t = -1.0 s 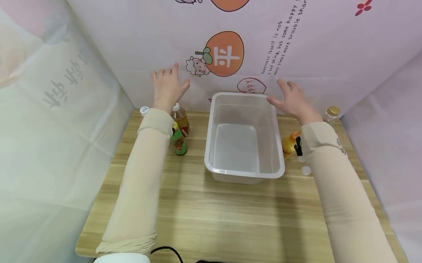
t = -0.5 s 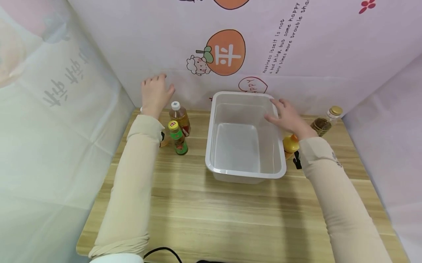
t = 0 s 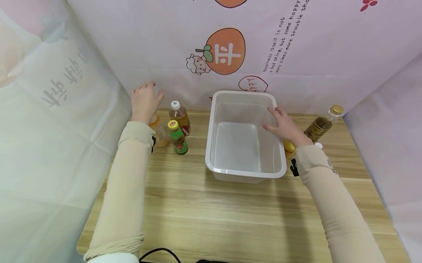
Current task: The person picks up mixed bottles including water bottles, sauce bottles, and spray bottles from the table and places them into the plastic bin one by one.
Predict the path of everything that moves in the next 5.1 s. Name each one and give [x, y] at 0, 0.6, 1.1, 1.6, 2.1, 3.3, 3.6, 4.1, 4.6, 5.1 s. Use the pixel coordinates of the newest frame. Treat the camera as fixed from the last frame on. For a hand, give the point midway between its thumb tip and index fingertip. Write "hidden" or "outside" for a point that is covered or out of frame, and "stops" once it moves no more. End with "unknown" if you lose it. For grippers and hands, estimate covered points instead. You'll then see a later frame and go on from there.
orange drink bottle with white cap: [157, 129] [157, 129] [157, 129] [157, 129] [157, 129] [160, 130] [160, 129] [154, 122] [154, 101] [156, 79]
left hand: [162, 87] [151, 94] [153, 103] [153, 108] [154, 110] [154, 108] [153, 109] [144, 100] [139, 74] [139, 43]

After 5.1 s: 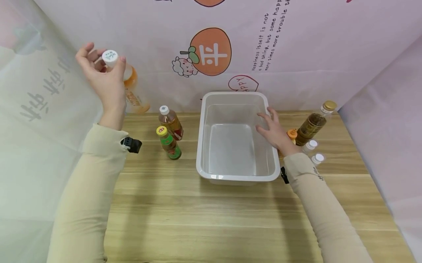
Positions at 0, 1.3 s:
orange drink bottle with white cap: [129, 86] [212, 84]
left hand: [114, 49] [222, 45]

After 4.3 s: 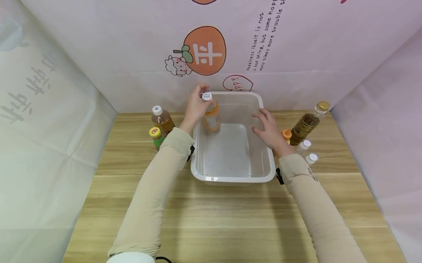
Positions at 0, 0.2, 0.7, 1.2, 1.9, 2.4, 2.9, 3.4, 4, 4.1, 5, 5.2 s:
left hand: [215, 94] [216, 96] [216, 97] [216, 98] [215, 97] [214, 93] [213, 87] [216, 90] [218, 97] [216, 99] [186, 107] [179, 111]

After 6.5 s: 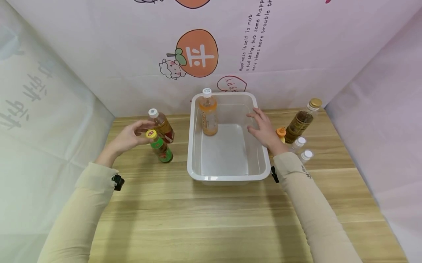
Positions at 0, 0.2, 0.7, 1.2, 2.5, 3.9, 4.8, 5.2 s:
green-label sauce bottle with yellow cap: [160, 147] [160, 147] [160, 147] [160, 147] [158, 146] [158, 118] [191, 105] [207, 109]
left hand: [158, 133] [157, 133] [158, 134] [159, 133] [155, 129] [151, 88] [194, 71] [214, 78]

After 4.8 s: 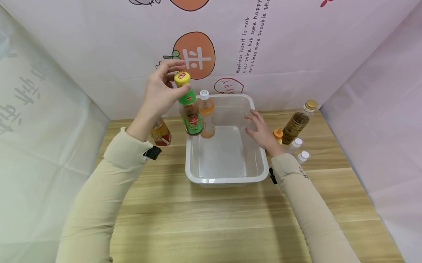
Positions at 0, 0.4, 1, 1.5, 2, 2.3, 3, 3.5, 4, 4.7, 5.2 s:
green-label sauce bottle with yellow cap: [189, 107] [205, 111] [216, 113] [220, 117] [219, 118] [219, 118] stops
left hand: [192, 74] [211, 80] [226, 90] [230, 95] [229, 98] [228, 100] [226, 103] [227, 105] [227, 104] [225, 98] [218, 92]

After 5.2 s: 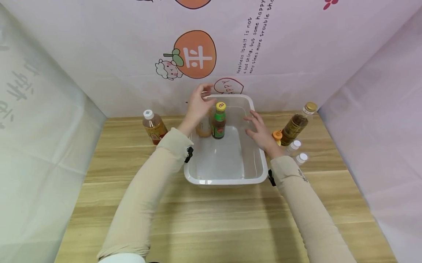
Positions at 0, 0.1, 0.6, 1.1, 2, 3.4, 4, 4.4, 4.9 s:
amber bottle with red label and white cap: [156, 128] [156, 128] [156, 128] [156, 128] [156, 128] [158, 128] [157, 129] [157, 127] [157, 118]
left hand: [218, 92] [216, 92] [205, 97] [179, 92] [147, 103] [151, 111] [152, 111] [151, 106] [147, 93]

